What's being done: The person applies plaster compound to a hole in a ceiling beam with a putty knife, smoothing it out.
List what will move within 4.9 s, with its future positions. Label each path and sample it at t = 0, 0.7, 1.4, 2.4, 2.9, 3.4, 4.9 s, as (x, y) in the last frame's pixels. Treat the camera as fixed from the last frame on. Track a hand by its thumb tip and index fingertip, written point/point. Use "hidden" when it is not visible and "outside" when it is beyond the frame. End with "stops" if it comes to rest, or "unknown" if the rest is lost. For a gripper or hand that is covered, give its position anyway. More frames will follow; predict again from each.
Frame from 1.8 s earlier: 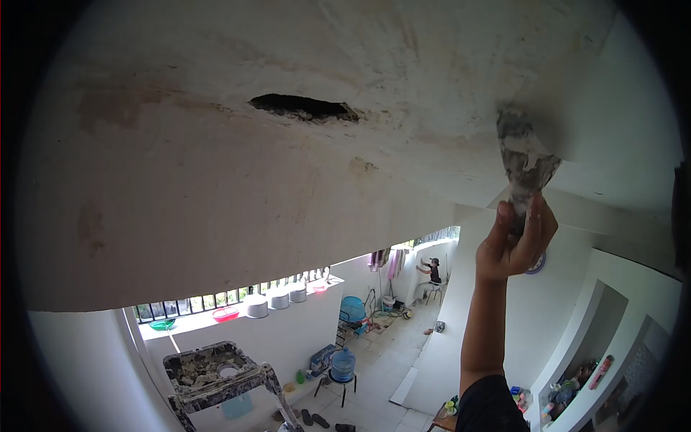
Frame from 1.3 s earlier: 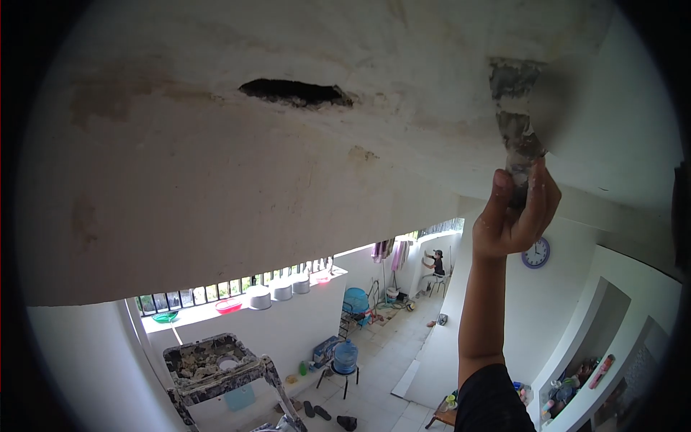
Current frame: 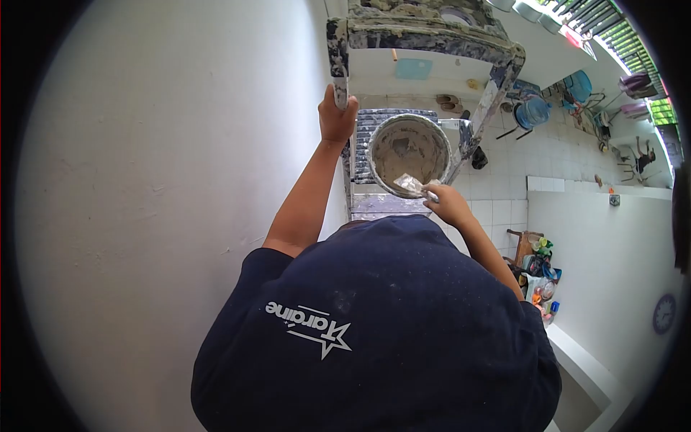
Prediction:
metal putty knife: (417, 189) (417, 174) (417, 173) (400, 173) (414, 170) (423, 176) (431, 181)
right hand: (425, 204)/(425, 189) (427, 181)/(427, 180) (424, 182)/(424, 180) (399, 177)/(403, 181) (414, 166)/(413, 172) (423, 182)/(426, 171) (437, 206)/(441, 194)

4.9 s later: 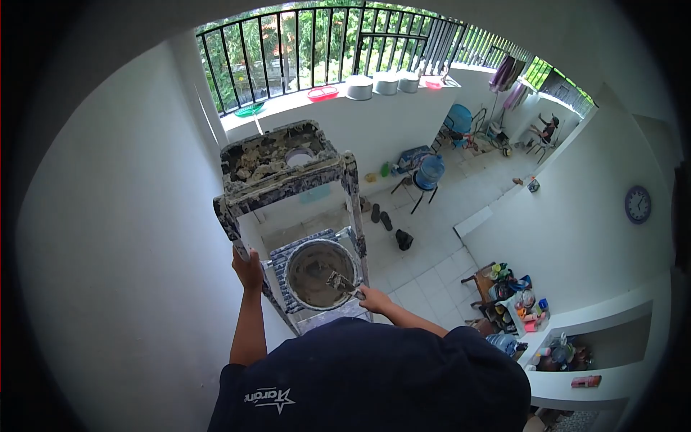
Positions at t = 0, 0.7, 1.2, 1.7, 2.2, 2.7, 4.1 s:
metal putty knife: (347, 286) (349, 287) (357, 292) (391, 316) (352, 287) (395, 318) hidden
left hand: (252, 250)/(246, 243) (298, 288)/(287, 262) (301, 301)/(287, 262) (304, 296)/(290, 259) (296, 296)/(290, 260) (292, 296)/(288, 260) (247, 241)/(233, 233)
right hand: (361, 303)/(360, 293) (352, 296)/(358, 293) (363, 300)/(371, 304) (386, 320)/(394, 324) (377, 307)/(362, 287) (415, 330)/(401, 313) unknown

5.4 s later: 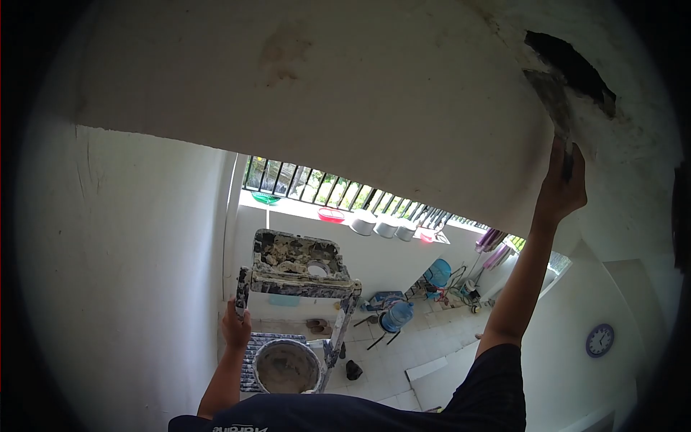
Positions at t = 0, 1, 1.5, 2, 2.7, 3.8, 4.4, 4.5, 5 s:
metal putty knife: (563, 124) (553, 119) (542, 142) (534, 76) (543, 148) (487, 101) (578, 107) (563, 107) (411, 331)
right hand: (557, 143)/(570, 143) (549, 138)/(549, 143) (534, 161)/(540, 156) (528, 106)/(539, 108) (536, 171)/(545, 162) (459, 132)/(489, 111) (563, 139)/(578, 115) (547, 140)/(564, 115) (387, 350)/(414, 334)

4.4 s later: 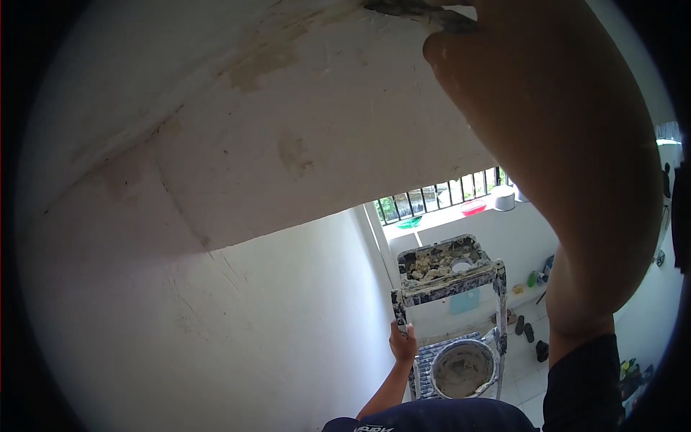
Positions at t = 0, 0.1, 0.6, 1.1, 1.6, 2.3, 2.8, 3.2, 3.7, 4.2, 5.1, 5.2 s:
metal putty knife: (432, 15) (426, 31) (524, 293) (476, 385) (459, 382) (476, 373) (469, 384) (464, 383) (466, 373) (469, 379) (487, 382) (488, 382)
right hand: (453, 56)/(443, 18) (447, 72)/(437, 34) (510, 320)/(525, 295) (485, 392)/(482, 382) (464, 387)/(464, 385) (488, 385)/(487, 373) (473, 391)/(475, 384) (471, 389)/(471, 384) (470, 375)/(472, 374) (473, 379)/(476, 376) (489, 380)/(491, 384) (491, 379)/(492, 382)

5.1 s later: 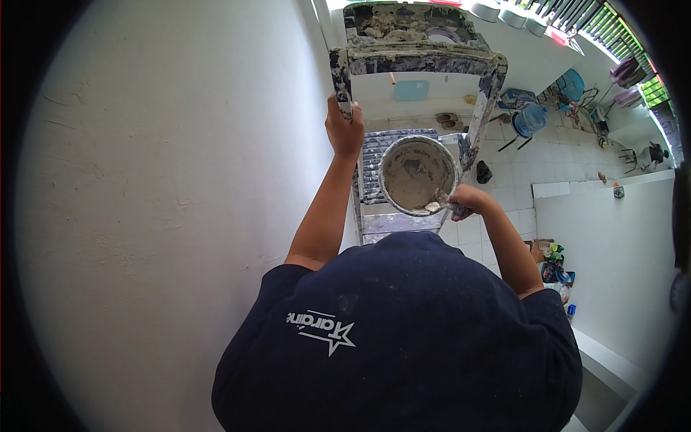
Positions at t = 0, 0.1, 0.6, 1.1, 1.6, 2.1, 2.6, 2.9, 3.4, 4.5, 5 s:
metal putty knife: (447, 203) (448, 203) (443, 206) (446, 181) (428, 183) (422, 189) (423, 187) (424, 189) (419, 191) (489, 183) hidden
right hand: (450, 201)/(451, 207) (452, 200)/(452, 205) (445, 215)/(447, 219) (456, 194)/(452, 187) (435, 200)/(434, 189) (433, 193)/(426, 189) (429, 183)/(425, 184) (428, 184)/(427, 186) (424, 185)/(425, 189) (495, 207)/(480, 182) unknown

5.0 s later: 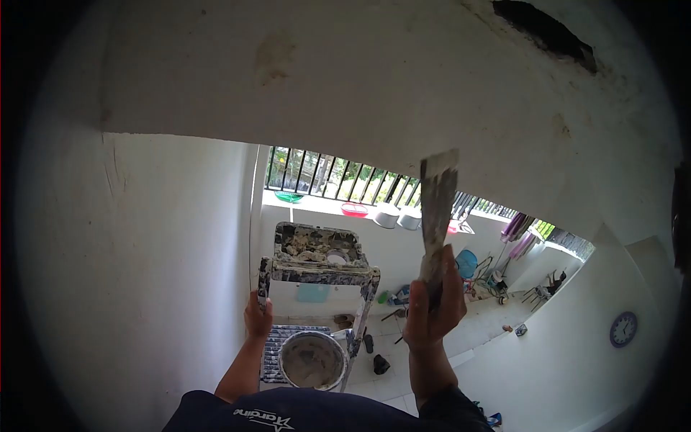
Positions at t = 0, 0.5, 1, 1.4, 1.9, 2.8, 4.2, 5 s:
metal putty knife: (436, 227) (455, 80) (438, 58) (453, 89) (468, 90) (521, 36) (498, 98) (459, 70)
right hand: (414, 284)/(444, 247) (431, 116)/(466, 91) (411, 100)/(440, 78) (435, 136)/(459, 107) (450, 133)/(476, 105) (532, 61)/(543, 40) (470, 142)/(496, 115) (442, 95)/(461, 84)

